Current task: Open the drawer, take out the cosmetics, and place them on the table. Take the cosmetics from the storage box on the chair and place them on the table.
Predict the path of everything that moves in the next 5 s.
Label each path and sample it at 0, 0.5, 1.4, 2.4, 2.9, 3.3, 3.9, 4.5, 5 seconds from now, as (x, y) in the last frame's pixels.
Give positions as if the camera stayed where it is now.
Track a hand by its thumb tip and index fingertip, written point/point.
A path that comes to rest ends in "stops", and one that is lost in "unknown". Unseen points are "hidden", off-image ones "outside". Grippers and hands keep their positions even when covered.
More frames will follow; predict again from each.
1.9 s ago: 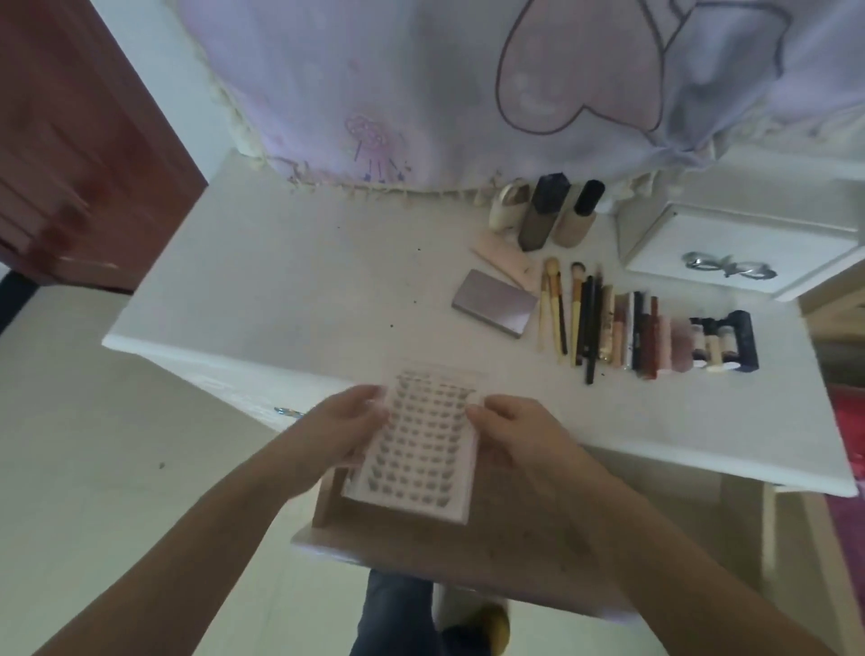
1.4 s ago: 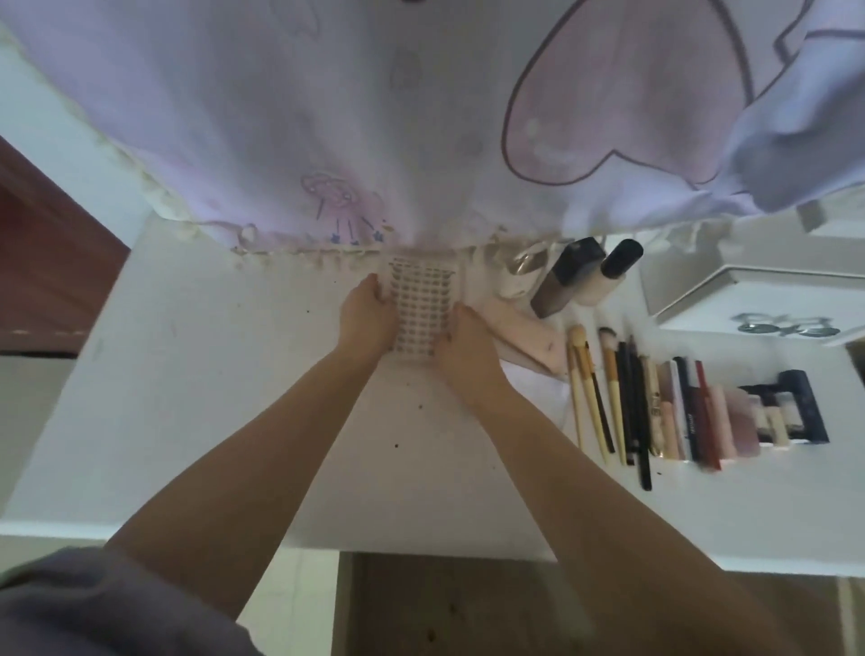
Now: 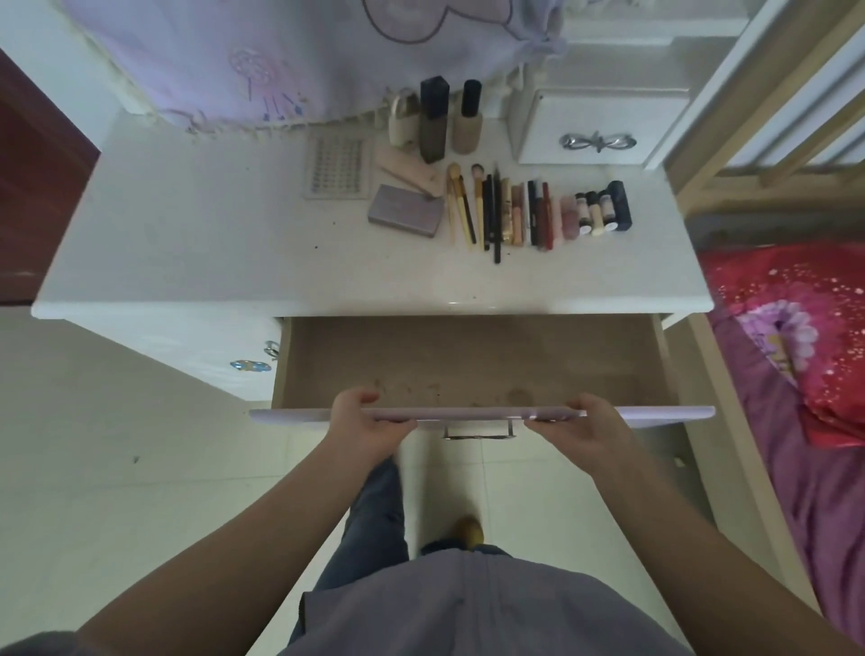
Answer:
lilac vanity drawer: (482, 414) (473, 339) (585, 344) stops
left hand: (386, 397)/(392, 404) (388, 309)/(389, 306) (564, 160)/(547, 164) outside unknown
right hand: (558, 401)/(538, 402) (548, 340)/(537, 345) (611, 193)/(624, 176) outside unknown

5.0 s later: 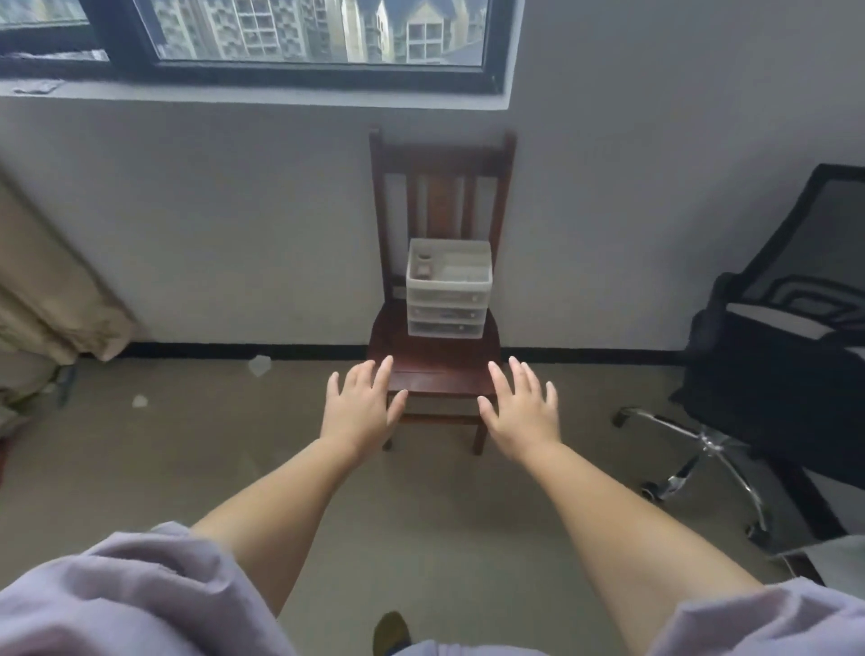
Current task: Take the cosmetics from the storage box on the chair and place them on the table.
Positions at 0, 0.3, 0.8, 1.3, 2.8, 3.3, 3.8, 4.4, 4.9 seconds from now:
small pink square blush: (423, 272) (423, 272) (423, 272) (423, 270) (145, 611) outside hidden hidden hidden
small round white makeup pot: (424, 257) (424, 257) (424, 257) (423, 261) (172, 502) outside hidden hidden hidden
left hand: (400, 388)/(385, 354) (404, 313)/(394, 288) (417, 267)/(419, 258) (419, 281)/(424, 271) (170, 596)/(110, 614) outside unknown
right hand: (483, 395)/(493, 362) (469, 316)/(475, 294) (452, 254)/(444, 243) (426, 263)/(419, 257) (188, 495)/(160, 507) outside unknown

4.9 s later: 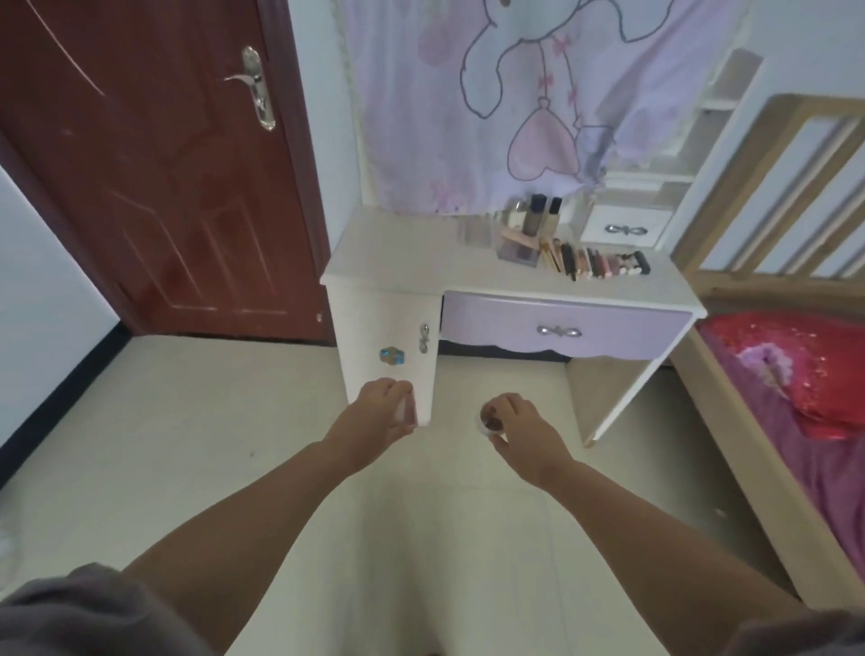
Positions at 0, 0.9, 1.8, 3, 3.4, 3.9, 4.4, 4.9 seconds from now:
small pink square blush: (404, 410) (464, 249) (467, 245) hidden hidden hidden hidden hidden
small round white makeup pot: (491, 419) (488, 252) (485, 247) (485, 247) hidden hidden hidden hidden
left hand: (413, 425)/(408, 391) (468, 257)/(466, 246) (471, 269)/(468, 261) (592, 324)/(611, 323) outside unknown
right hand: (495, 432)/(490, 411) (486, 258)/(488, 251) (507, 280)/(503, 280) (608, 364)/(650, 373) outside unknown

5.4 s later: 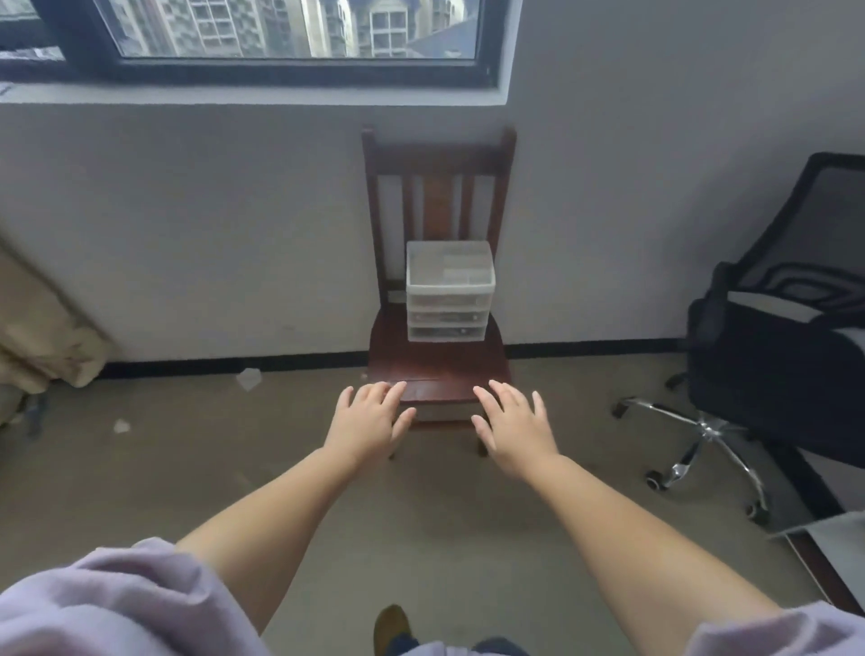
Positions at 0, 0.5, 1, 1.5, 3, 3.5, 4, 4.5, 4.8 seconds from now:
rounded pink compact: hidden hidden hidden hidden (440, 320) (439, 310) (439, 322) (409, 301) (321, 344)
clear square makeup compact: hidden hidden hidden hidden (460, 322) (475, 352) (471, 323) (428, 287) (334, 318)
left hand: (408, 408)/(401, 381) (425, 310)/(416, 298) (419, 296)/(425, 290) (429, 291)/(426, 296) (431, 327)/(439, 306) (447, 307)/(445, 311) (447, 318)/(436, 311) (420, 303)/(401, 294) (337, 346)/(301, 331)
right hand: (476, 413)/(478, 384) (459, 315)/(459, 303) (456, 307)/(450, 304) (455, 312)/(453, 305) (463, 328)/(462, 314) (470, 345)/(466, 348) (467, 320)/(467, 311) (429, 292)/(423, 282) (345, 319)/(329, 310)

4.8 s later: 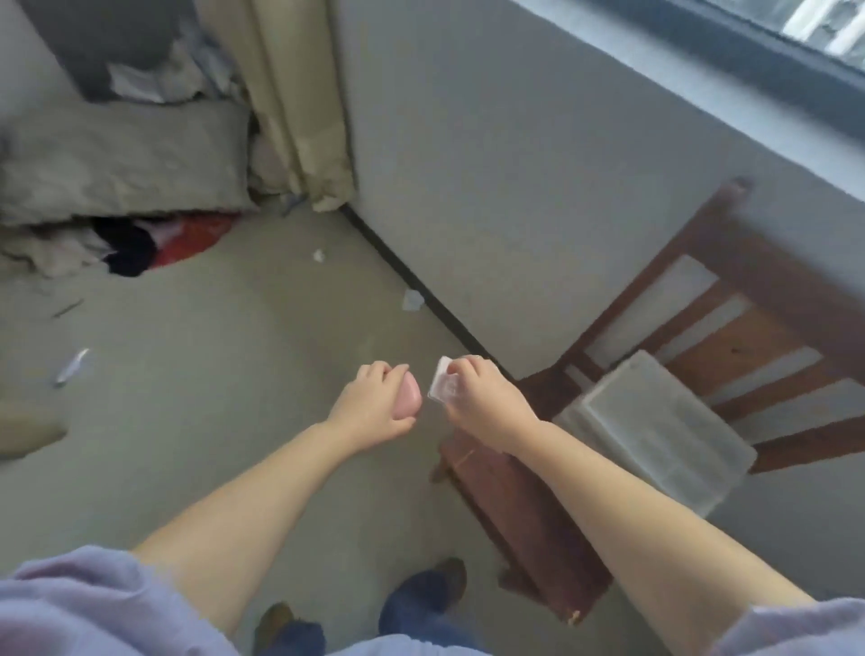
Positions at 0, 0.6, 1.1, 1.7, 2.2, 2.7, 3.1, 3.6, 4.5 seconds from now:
rounded pink compact: (406, 395) outside hidden hidden hidden hidden hidden hidden hidden
clear square makeup compact: (445, 381) outside hidden hidden hidden hidden hidden hidden hidden
left hand: (415, 415)/(405, 361) outside unknown
right hand: (451, 397)/(451, 366) outside unknown

